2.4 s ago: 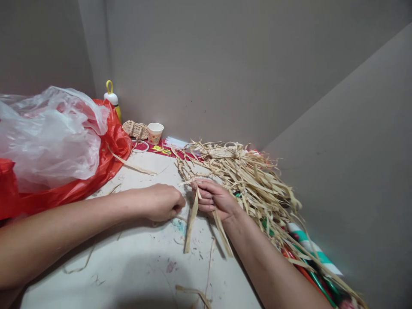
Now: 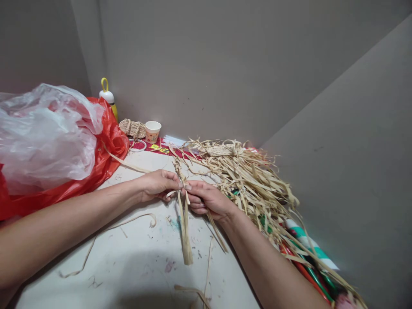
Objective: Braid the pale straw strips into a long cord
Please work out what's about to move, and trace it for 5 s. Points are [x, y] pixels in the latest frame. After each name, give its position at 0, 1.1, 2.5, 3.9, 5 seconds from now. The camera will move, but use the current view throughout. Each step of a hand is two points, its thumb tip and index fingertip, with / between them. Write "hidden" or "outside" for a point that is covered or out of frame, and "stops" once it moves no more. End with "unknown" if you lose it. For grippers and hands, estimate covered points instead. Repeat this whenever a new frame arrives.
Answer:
left hand: [189, 187]/[182, 188] [182, 193]/[180, 192] [183, 189]/[180, 192] [188, 186]/[185, 188] [182, 192]/[183, 200]
right hand: [185, 187]/[187, 193] [180, 190]/[183, 199] [178, 197]/[177, 207] [181, 184]/[182, 196] [181, 191]/[182, 202]

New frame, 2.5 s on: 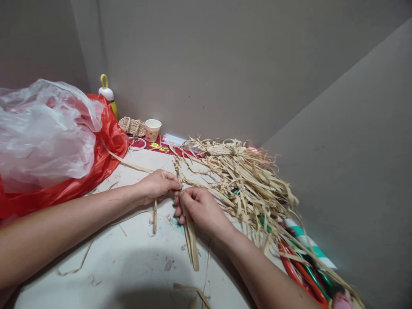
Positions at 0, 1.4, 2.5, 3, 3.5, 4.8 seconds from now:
left hand: [183, 188]/[180, 191] [188, 185]/[185, 187] [182, 191]/[183, 199] [182, 202]/[185, 200] [184, 186]/[183, 192] [183, 191]/[181, 201]
right hand: [178, 196]/[176, 206] [182, 183]/[182, 195] [181, 190]/[182, 201] [180, 188]/[191, 203] [184, 188]/[183, 195] [185, 191]/[183, 198]

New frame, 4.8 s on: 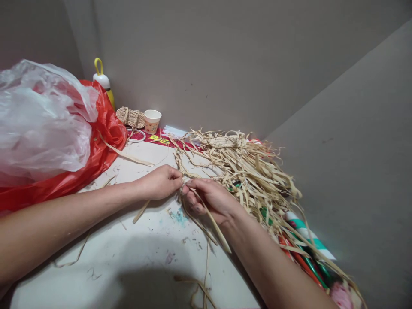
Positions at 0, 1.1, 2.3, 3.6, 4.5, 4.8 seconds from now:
left hand: [184, 184]/[181, 194] [189, 183]/[183, 190] [183, 200]/[187, 204] [184, 193]/[181, 201] [185, 189]/[180, 192] [187, 189]/[180, 196]
right hand: [186, 185]/[184, 191] [191, 172]/[190, 185] [180, 187]/[193, 199] [179, 198]/[185, 206] [182, 195]/[185, 209] [180, 195]/[182, 206]

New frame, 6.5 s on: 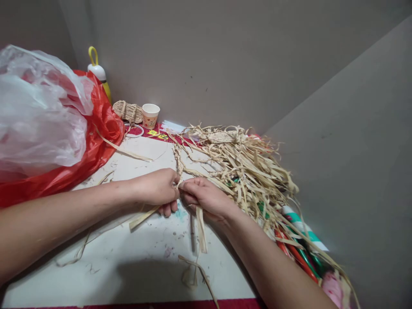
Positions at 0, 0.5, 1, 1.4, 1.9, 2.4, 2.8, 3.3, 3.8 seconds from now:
left hand: [175, 200]/[184, 200] [184, 205]/[189, 202] [184, 185]/[180, 196] [178, 186]/[176, 195] [181, 188]/[174, 191] [180, 187]/[172, 192] [184, 189]/[173, 198] [186, 188]/[175, 191] [180, 189]/[173, 196]
right hand: [180, 188]/[193, 200] [178, 190]/[190, 197] [180, 191]/[181, 195] [178, 192]/[178, 201] [185, 194]/[196, 201] [175, 193]/[172, 206] [176, 195]/[179, 207] [194, 180]/[197, 200] [181, 184]/[190, 198]

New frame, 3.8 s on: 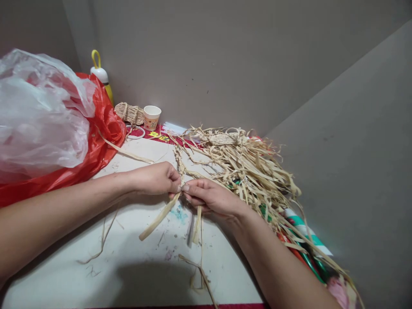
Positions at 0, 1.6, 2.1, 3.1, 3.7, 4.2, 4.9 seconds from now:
braided straw cord: [182, 178] [179, 163] [184, 179] [180, 179] stops
bent straw strip: [200, 270] hidden [205, 249] hidden hidden hidden hidden
right hand: [182, 186]/[191, 200] [184, 190]/[185, 199] [184, 195]/[186, 200] [179, 199]/[187, 207] [178, 193]/[174, 202] [177, 200]/[175, 208] [192, 176]/[195, 190]

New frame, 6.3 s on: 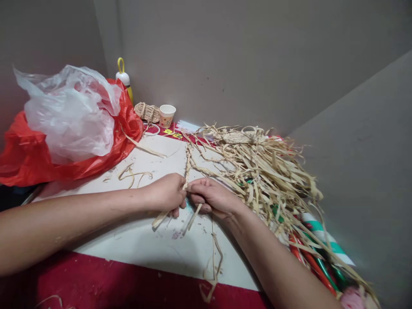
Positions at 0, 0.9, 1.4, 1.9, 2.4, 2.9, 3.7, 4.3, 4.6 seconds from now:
left hand: [185, 199]/[190, 201] [187, 188]/[188, 196] [188, 191]/[182, 197] [187, 191]/[184, 196] [186, 191]/[180, 196] [193, 191]/[186, 195] [193, 194]/[188, 199] stops
right hand: [186, 190]/[199, 200] [186, 194]/[192, 198] [188, 198]/[198, 200] [192, 196]/[199, 203] [187, 195]/[190, 205] [191, 199]/[201, 214] [214, 151]/[218, 160] [270, 150]/[275, 154] [272, 159]/[271, 159]

